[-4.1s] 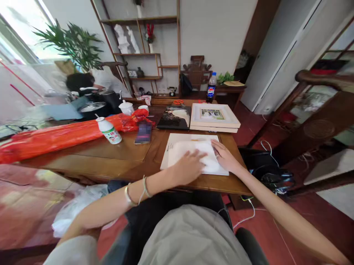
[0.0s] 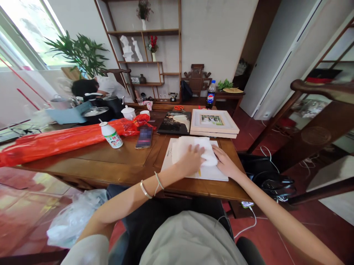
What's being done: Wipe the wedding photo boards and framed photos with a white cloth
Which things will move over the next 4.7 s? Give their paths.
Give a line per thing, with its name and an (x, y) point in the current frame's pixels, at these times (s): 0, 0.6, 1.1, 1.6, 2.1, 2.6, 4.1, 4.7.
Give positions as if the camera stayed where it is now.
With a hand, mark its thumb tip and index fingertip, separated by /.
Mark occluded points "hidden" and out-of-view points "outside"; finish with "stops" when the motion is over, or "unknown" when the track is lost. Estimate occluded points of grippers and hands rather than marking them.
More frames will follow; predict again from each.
white cloth: (194, 151) (192, 146) (200, 180) (204, 142) (182, 144) (182, 161) (174, 160) (172, 156)
white wedding photo board: (196, 163) (196, 162) (194, 154) (196, 160) stops
left hand: (202, 164)/(202, 162) (201, 157)/(201, 155) (212, 197)/(211, 192) (217, 140)/(213, 142) (188, 152)/(189, 152) (192, 170)/(194, 168) (175, 176)/(177, 173) (176, 170)/(179, 168)

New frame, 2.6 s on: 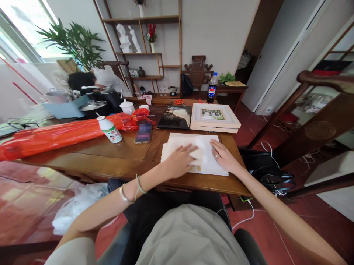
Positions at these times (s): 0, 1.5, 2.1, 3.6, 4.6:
white cloth: (181, 156) (174, 155) (172, 150) (187, 138) (196, 156)
left hand: (192, 164)/(194, 162) (174, 170)/(176, 167) (175, 165)/(179, 162) (198, 147)/(196, 144) (208, 168)/(207, 165)

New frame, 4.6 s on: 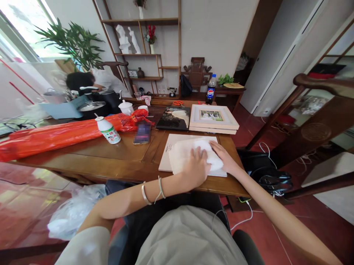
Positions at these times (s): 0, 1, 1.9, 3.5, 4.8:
white cloth: (195, 157) (198, 138) (201, 147) (162, 153) (163, 145)
white wedding photo board: (192, 152) (194, 156) (193, 158) hidden (155, 113)
left hand: (206, 169)/(206, 166) (209, 143)/(208, 142) (209, 162)/(210, 159) (173, 168)/(172, 168) (154, 126)/(152, 125)
right hand: (210, 154)/(206, 143) (212, 151)/(206, 144) (223, 141)/(218, 138) unknown

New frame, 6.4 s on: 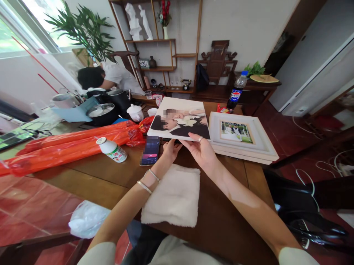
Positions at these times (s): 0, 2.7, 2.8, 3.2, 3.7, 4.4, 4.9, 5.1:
white cloth: (173, 196) (173, 196) (173, 196) (173, 196) (173, 196) (176, 193) (172, 195) (165, 194)
white wedding photo board: (180, 119) (189, 130) stops
dark wedding photo board: (177, 141) hidden hidden (153, 199) (238, 223) (262, 218) (250, 208) (241, 207)
right hand: (189, 133)/(191, 127) (190, 156)/(188, 153) (194, 158)/(192, 155) (227, 161)/(226, 150) (284, 215)/(283, 196) (314, 220)/(312, 209) (291, 207)/(289, 195) (281, 207)/(281, 197)

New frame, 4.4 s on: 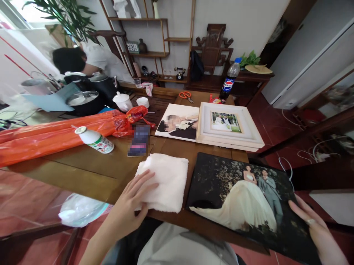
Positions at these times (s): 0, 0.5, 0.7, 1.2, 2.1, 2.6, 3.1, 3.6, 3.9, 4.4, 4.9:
white cloth: (163, 181) (161, 183) (154, 183) (154, 182) (153, 181) (160, 189) (168, 172) (167, 167) (163, 169) (166, 164) (169, 163)
dark wedding photo board: (243, 200) (234, 192) (226, 192) (224, 189) (217, 183) (213, 183) (210, 185) (204, 184) (199, 184) stops
left hand: (146, 198)/(158, 185) (142, 197)/(146, 199) (139, 197)/(143, 199) (135, 195)/(140, 196) (158, 202)/(156, 207) (156, 197)/(173, 186) (172, 186)/(176, 185) (170, 179)/(176, 181) (167, 182)/(172, 185) (167, 178)/(170, 181) (172, 178)/(178, 178)
right hand: (287, 200)/(287, 191) (269, 190)/(269, 180) (261, 190)/(262, 182) (257, 187)/(254, 179) (252, 187)/(255, 174) (240, 191)/(242, 173) (233, 192)/(234, 177) (228, 191)/(229, 175) (225, 188)/(223, 174) (222, 191)/(220, 175) (220, 192)/(220, 171)

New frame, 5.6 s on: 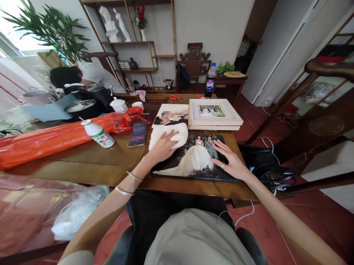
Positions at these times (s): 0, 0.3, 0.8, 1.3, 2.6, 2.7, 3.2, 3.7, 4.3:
white cloth: (169, 138) (173, 160) (166, 136) (174, 160) (180, 145) (187, 146) (193, 148) (200, 135) (204, 173)
left hand: (175, 147)/(178, 145) (177, 177)/(180, 177) (174, 145)/(176, 143) (175, 177)/(178, 179) (186, 155)/(189, 154) (193, 159)/(195, 158) (202, 161)/(202, 158) (212, 141)/(210, 144) (220, 189)/(216, 177)
right hand: (213, 160)/(210, 144) (212, 159)/(210, 145) (209, 159)/(209, 145) (210, 157)/(210, 145) (215, 151)/(210, 141) stops

